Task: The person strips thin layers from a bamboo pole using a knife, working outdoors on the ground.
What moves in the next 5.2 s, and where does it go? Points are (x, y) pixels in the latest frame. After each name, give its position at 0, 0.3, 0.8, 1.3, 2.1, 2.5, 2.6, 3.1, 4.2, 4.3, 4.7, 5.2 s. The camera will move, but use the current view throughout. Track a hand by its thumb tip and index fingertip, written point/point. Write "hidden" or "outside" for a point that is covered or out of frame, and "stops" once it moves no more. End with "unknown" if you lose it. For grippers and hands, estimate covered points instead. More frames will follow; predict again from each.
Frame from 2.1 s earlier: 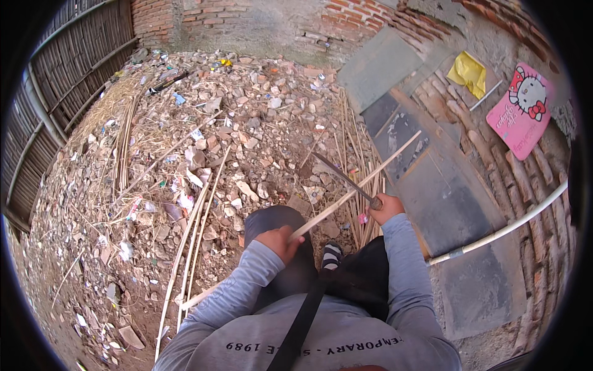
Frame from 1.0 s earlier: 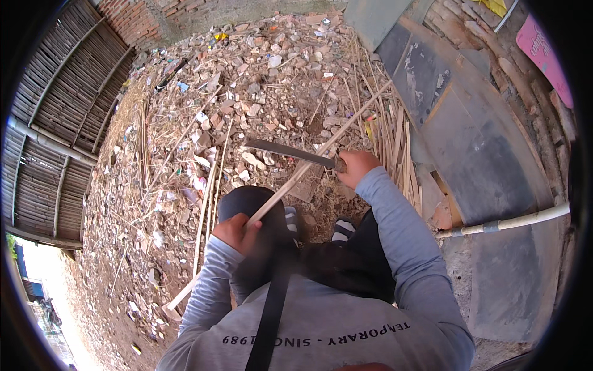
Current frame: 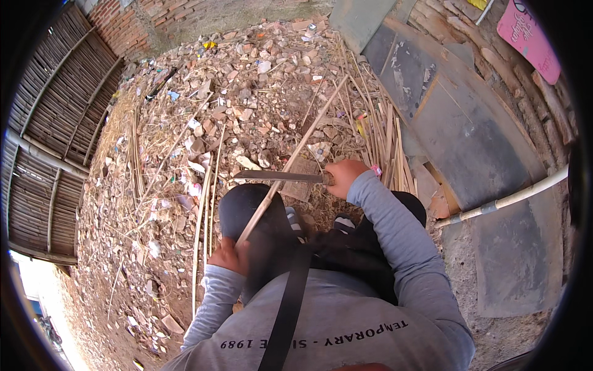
long dark-bladed knife: (284, 176) (288, 170) (294, 165) (301, 155) (307, 150) (309, 147) (300, 153) (297, 158) (295, 158) (295, 158) (310, 139) (311, 139)
right hand: (330, 189)/(331, 177) (329, 185)/(334, 177) (334, 184)/(338, 174) (338, 180)/(342, 168) (343, 177)/(346, 169) (341, 175)/(347, 168) (339, 178)/(344, 170) (337, 180)/(339, 171) (337, 180)/(340, 171) (337, 178)/(340, 170) (342, 170)/(347, 163) (343, 170)/(348, 163)

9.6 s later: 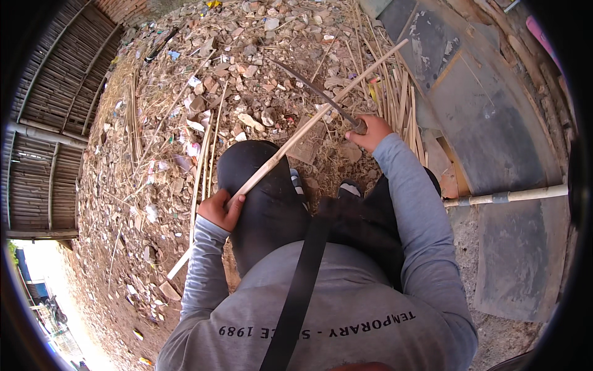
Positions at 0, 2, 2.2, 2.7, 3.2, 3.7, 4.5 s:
long dark-bladed knife: (320, 94) (319, 97) (318, 96) (319, 99) (309, 108) (311, 120) (319, 105)

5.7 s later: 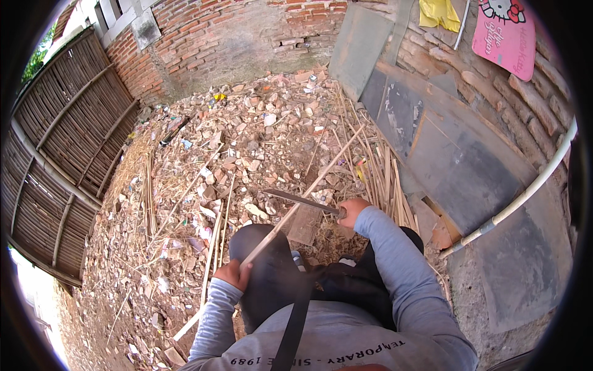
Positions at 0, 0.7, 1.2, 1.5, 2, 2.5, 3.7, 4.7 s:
long dark-bladed knife: (305, 201) (322, 182) (308, 200) (330, 180) (325, 179) (324, 183) (303, 203) (310, 193)
right hand: (341, 222)/(342, 211) (349, 211)/(353, 199) (342, 218)/(344, 209) (352, 208)/(355, 202) (350, 208)/(355, 200) (348, 211)/(355, 200) (339, 224)/(341, 213) (342, 219)/(346, 209)

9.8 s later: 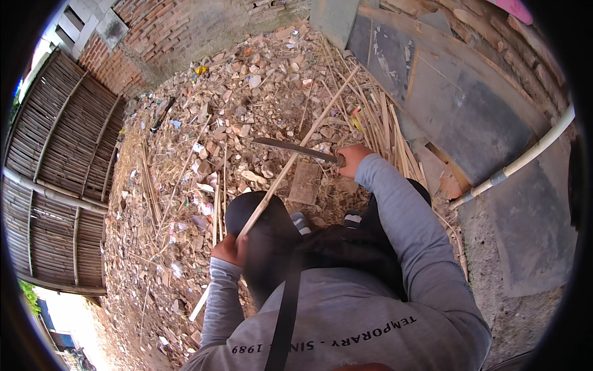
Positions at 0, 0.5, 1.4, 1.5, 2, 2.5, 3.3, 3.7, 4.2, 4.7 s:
long pale bamboo strip: (264, 202) (267, 202) (268, 210) (265, 218) (264, 222) (266, 219) (262, 218) (258, 221) stops
long dark-bladed knife: (299, 149) (305, 145) (311, 138) (309, 140) (290, 165) (320, 133) (310, 149) (292, 165) (309, 139) (303, 145)
left hand: (245, 237)/(235, 248) (247, 236)/(236, 247) (245, 243)/(233, 251) (240, 252)/(230, 260) (240, 252)/(232, 263) (240, 249)/(235, 262) (237, 251)/(237, 264) stops
right hand: (339, 170)/(340, 160) (342, 167)/(346, 160) (343, 166)/(344, 159) (344, 164)/(344, 159) (337, 179)/(339, 170) (347, 164)/(348, 158) (338, 175)/(340, 165) (334, 185)/(334, 174) (343, 167)/(344, 161) (337, 172)/(339, 160)

